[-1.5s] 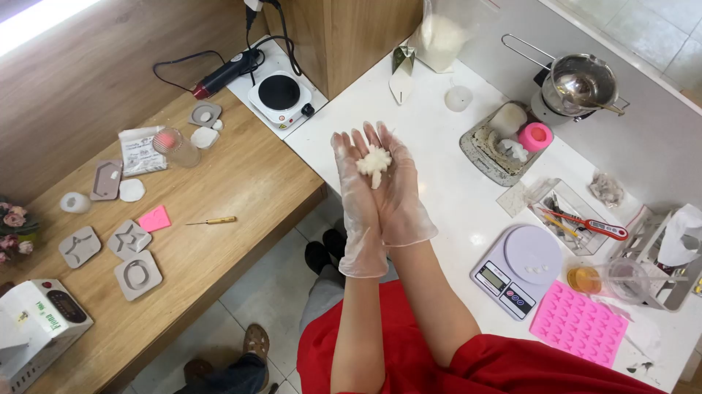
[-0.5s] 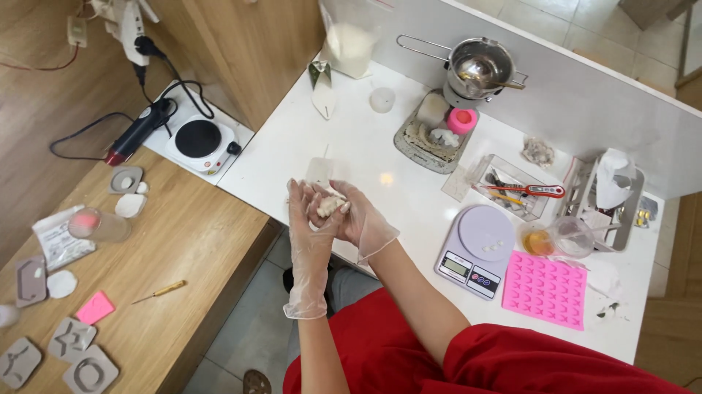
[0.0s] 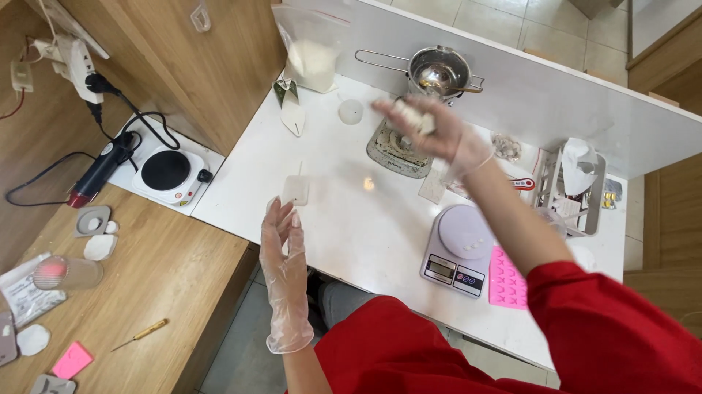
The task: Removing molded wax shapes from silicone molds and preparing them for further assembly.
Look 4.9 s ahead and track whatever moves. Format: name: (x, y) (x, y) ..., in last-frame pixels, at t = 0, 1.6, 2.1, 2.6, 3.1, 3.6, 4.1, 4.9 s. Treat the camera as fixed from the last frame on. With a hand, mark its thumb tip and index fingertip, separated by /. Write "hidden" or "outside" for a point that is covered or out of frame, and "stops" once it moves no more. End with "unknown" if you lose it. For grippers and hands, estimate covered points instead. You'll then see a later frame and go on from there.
white wax flower: (414, 116) (407, 92) stops
round white silicone mold: hidden (273, 234) (273, 234) (275, 241) (281, 253) (349, 178) (387, 154) (360, 164)
left hand: (297, 219)/(278, 196) (255, 254)/(252, 241) (242, 285)/(239, 278) (238, 294)/(237, 288) (253, 261)/(263, 249) (335, 176)/(338, 170) (378, 144)/(378, 144) (345, 157)/(349, 158)

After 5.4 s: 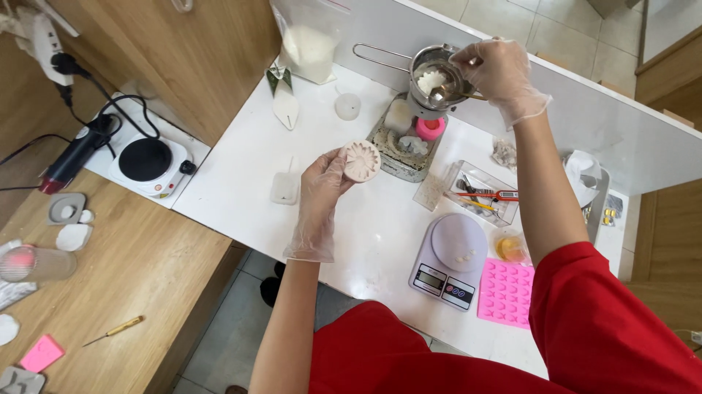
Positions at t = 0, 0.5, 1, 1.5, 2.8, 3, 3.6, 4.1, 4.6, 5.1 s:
round white silicone mold: (360, 161) (294, 166) (138, 208) outside hidden hidden hidden hidden hidden hidden
left hand: (344, 157)/(348, 154) (270, 162)/(272, 149) (96, 234)/(118, 201) outside unknown
right hand: (460, 65)/(456, 60) (314, 186)/(290, 127) (186, 210)/(144, 199) outside unknown

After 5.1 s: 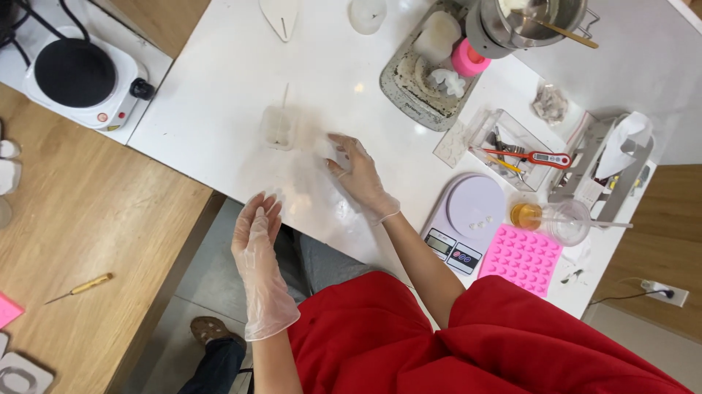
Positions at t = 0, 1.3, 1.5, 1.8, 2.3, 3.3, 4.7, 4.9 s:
translucent flower-and-stem silicone mold with wax: (446, 82) (455, 91) (451, 108) (323, 213) outside outside outside outside
left hand: (261, 215)/(261, 195) (250, 245)/(253, 227) (251, 253)/(255, 236) (234, 266)/(247, 244) outside outside outside outside
right hand: (327, 164)/(329, 137) (445, 98)/(471, 92) (441, 109)/(470, 103) (320, 205)/(348, 164) outside/(209, 363) outside/(159, 357) outside outside

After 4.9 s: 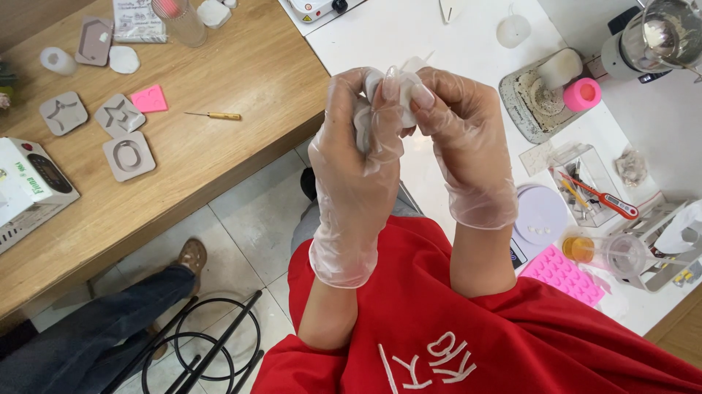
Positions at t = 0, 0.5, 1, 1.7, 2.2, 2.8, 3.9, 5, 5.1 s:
translucent flower-and-stem silicone mold with wax: (388, 104) (391, 105) (399, 116) (406, 118) (406, 113) (372, 103) (381, 105) (380, 89) (383, 88)
left hand: (395, 94)/(386, 84) (394, 92)/(391, 84) (421, 103)/(409, 95) (427, 105)/(419, 99) (409, 101)/(391, 73) (354, 78)/(361, 87) (382, 73)/(376, 92) (365, 77)/(383, 89) (372, 77)/(383, 88)
right hand: (413, 97)/(400, 109) (413, 98)/(403, 111) (441, 82)/(412, 106) (446, 91)/(422, 116) (440, 85)/(417, 103) (425, 71)/(399, 105) (421, 82)/(414, 110) (409, 73)/(400, 104) (403, 78)/(396, 101)

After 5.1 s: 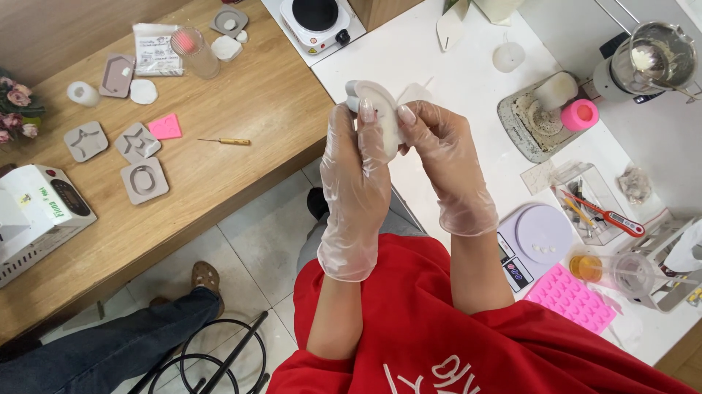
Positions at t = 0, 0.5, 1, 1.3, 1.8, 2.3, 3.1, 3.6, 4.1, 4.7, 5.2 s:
translucent flower-and-stem silicone mold with wax: (377, 118) (379, 117) (388, 116) (399, 119) (398, 123) (398, 125) (408, 141) (376, 128) (384, 135) (391, 137) (394, 140)
left hand: (366, 111)/(377, 119) (366, 109)/(391, 117) (379, 116)/(384, 101) (394, 118)/(386, 79) (389, 109)/(390, 82) (385, 106)/(394, 86) (399, 123)/(406, 120) (362, 106)/(374, 102) (371, 114)/(389, 111) (388, 117)/(383, 107) (391, 120)/(385, 107)
right hand: (396, 109)/(392, 129) (400, 110)/(392, 134) (425, 90)/(405, 107) (412, 104)/(394, 111) (409, 102)/(404, 134) (411, 103)/(408, 141) (409, 107)/(416, 139) (399, 132)/(389, 141) (391, 135)/(392, 146) (408, 152)/(400, 144) (406, 157)/(400, 144)

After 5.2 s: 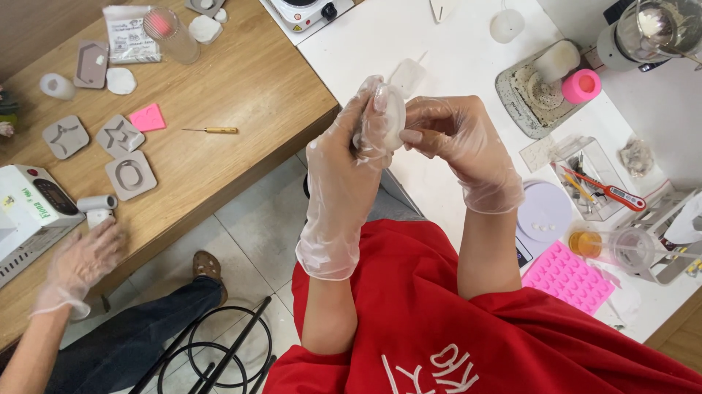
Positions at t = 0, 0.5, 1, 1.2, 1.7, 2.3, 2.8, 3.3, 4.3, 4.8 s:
translucent flower-and-stem silicone mold with wax: (385, 119) (387, 120) (388, 121) (389, 122) (389, 126) (386, 133) (380, 133) (386, 128) (396, 125) (394, 125)
left hand: (379, 99)/(374, 83) (380, 98)/(376, 83) (383, 103)/(378, 88) (384, 107)/(380, 94) (378, 107)/(386, 96) (370, 104)/(394, 125) (372, 89)/(388, 131) (373, 102)/(393, 124) (380, 103)/(396, 105) (377, 104)/(398, 113)
right hand: (400, 137)/(392, 124) (400, 135)/(392, 124) (401, 138)/(392, 126) (404, 140)/(397, 128) (407, 143)/(394, 129) (414, 147)/(397, 133) (404, 146)/(391, 133) (409, 141)/(397, 126) (399, 127)/(405, 109) (397, 128)/(411, 114)

